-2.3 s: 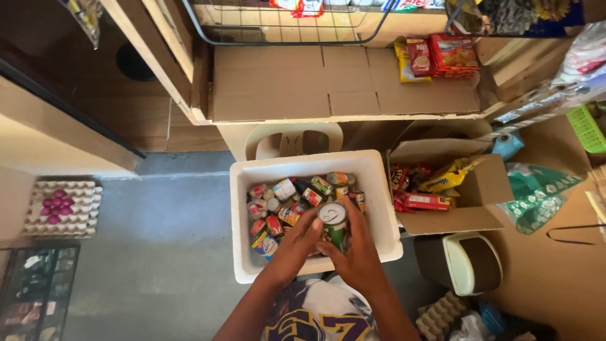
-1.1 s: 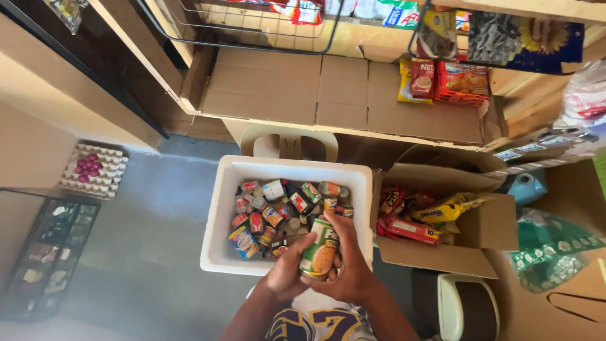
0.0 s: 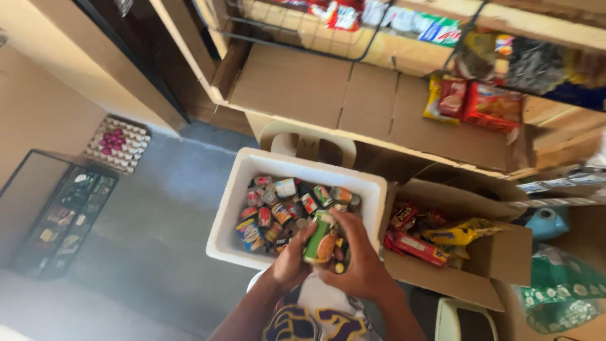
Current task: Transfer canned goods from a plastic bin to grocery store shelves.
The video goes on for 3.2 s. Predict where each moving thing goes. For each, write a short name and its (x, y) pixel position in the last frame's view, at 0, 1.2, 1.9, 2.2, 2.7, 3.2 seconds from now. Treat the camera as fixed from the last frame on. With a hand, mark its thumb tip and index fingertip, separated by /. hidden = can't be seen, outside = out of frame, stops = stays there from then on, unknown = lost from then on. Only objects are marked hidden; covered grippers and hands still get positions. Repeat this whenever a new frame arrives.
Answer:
green Fresca tuna can: (322, 241) (207, 93) outside outside outside outside
left hand: (310, 223)/(338, 235) (189, 107)/(190, 62) outside outside outside outside
right hand: (320, 270)/(335, 211) (205, 128)/(243, 63) outside outside outside outside

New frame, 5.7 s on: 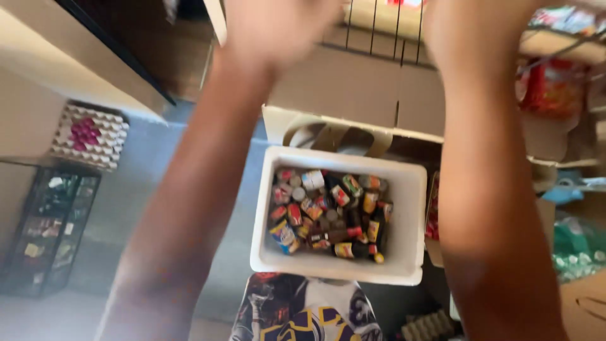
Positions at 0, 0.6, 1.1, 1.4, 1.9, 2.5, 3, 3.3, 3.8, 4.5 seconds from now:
yellow Argentina meat can: (312, 208) (312, 208) (312, 208) (307, 208) (307, 215) (327, 237) (333, 220) (320, 228) (297, 232) (285, 238)
left hand: (348, 14)/(328, 22) (315, 227)/(312, 224) (308, 222)/(308, 221) (302, 216)/(308, 219) (308, 218)/(304, 220) (334, 247)/(325, 228) (337, 239)/(327, 217) (327, 244)/(324, 220) (296, 237)/(303, 234) (299, 260)/(292, 238)
right hand: (423, 4)/(427, 13) (347, 232)/(345, 227) (321, 218)/(321, 218) (313, 211)/(313, 215) (314, 221)/(312, 227) (341, 232)/(338, 222) (347, 218)/(341, 204) (341, 215)/(329, 212) (318, 222)/(310, 215) (299, 233)/(303, 217)

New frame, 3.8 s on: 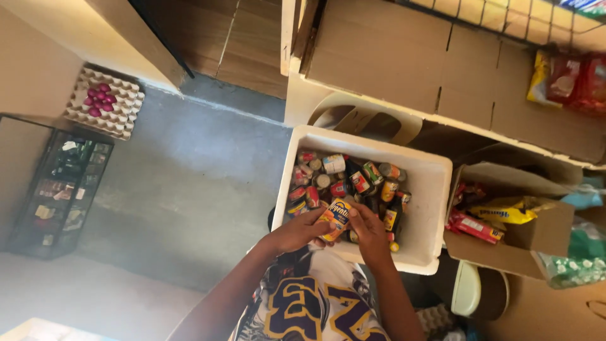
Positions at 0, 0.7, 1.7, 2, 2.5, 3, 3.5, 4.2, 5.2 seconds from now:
yellow Argentina meat can: (334, 220) (327, 226) (367, 246) (375, 263) (373, 243) (374, 245) (384, 251) (396, 245) (394, 248)
left hand: (333, 225)/(338, 222) (341, 249)/(331, 226) (381, 254)/(369, 245) (373, 240)/(386, 258) (364, 220)/(375, 223) (363, 229)/(371, 213) (378, 247)/(380, 232) (398, 265)/(379, 224) (376, 244)/(378, 231)
right hand: (353, 211)/(343, 204) (339, 221)/(341, 205) (384, 231)/(374, 220) (390, 227)/(376, 219) (361, 267)/(392, 216) (363, 273)/(398, 219) (365, 273)/(408, 226) (371, 269)/(409, 220) (374, 268)/(433, 224)

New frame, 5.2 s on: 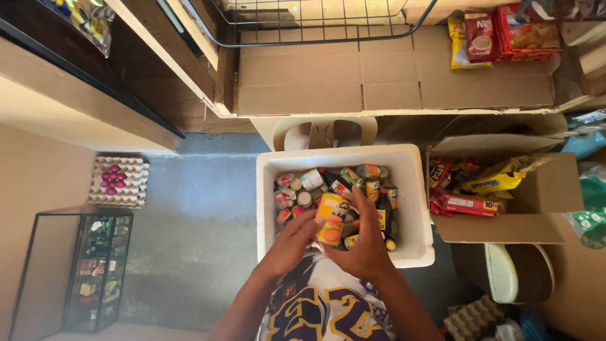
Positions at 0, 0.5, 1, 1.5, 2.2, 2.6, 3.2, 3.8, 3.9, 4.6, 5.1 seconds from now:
yellow Argentina meat can: (330, 219) (328, 219) (328, 222) (324, 217) (295, 166) outside outside outside outside outside outside
left hand: (321, 222)/(330, 213) (331, 234)/(328, 206) (325, 225)/(326, 204) (317, 215)/(321, 202) (307, 188)/(288, 141) (218, 15)/outside outside outside outside outside outside
right hand: (323, 243)/(355, 188) (327, 245)/(340, 193) (324, 239)/(335, 202) (320, 239)/(335, 197) (296, 189)/(310, 137) (221, 30)/outside outside outside outside outside outside

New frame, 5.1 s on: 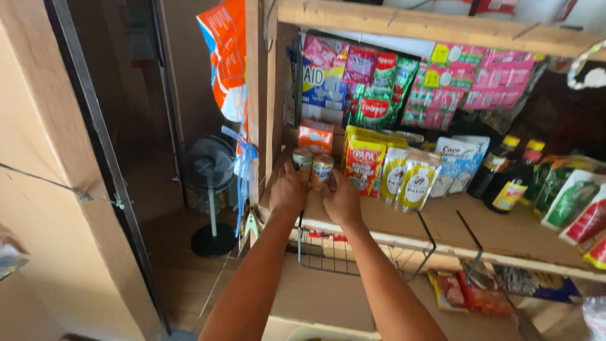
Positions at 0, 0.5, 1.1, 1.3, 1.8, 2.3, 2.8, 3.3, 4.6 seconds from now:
left hand: (309, 185)/(287, 161) (310, 175)/(283, 148) outside outside outside outside outside outside outside
right hand: (323, 184)/(331, 169) (335, 182)/(338, 172) outside outside outside outside outside outside outside

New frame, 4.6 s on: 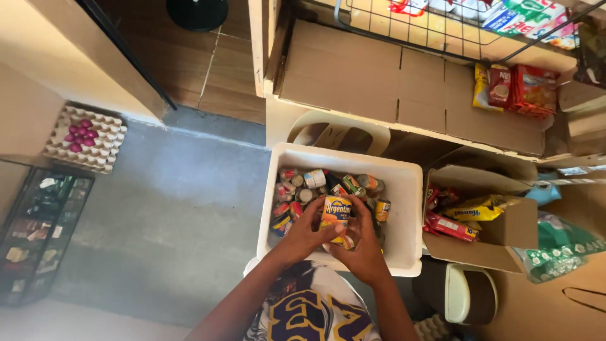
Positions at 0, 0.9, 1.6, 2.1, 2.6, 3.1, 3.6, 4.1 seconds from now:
yellow Argentina meat can: (335, 218) (327, 230) (325, 229) (324, 228) (324, 223) (329, 223) (328, 226) (330, 229)
left hand: (339, 227)/(331, 199) (330, 238)/(325, 210) (328, 230)/(326, 212) (323, 226)/(328, 215) (310, 212)/(332, 220) (331, 237)/(328, 212) (319, 227)/(328, 222) (326, 230)/(331, 225)
right hand: (327, 245)/(350, 196) (317, 253)/(347, 209) (317, 250)/(343, 204) (315, 248)/(340, 204) (309, 247)/(343, 203) (319, 244)/(350, 203) (312, 246)/(347, 203) (319, 250)/(350, 205)

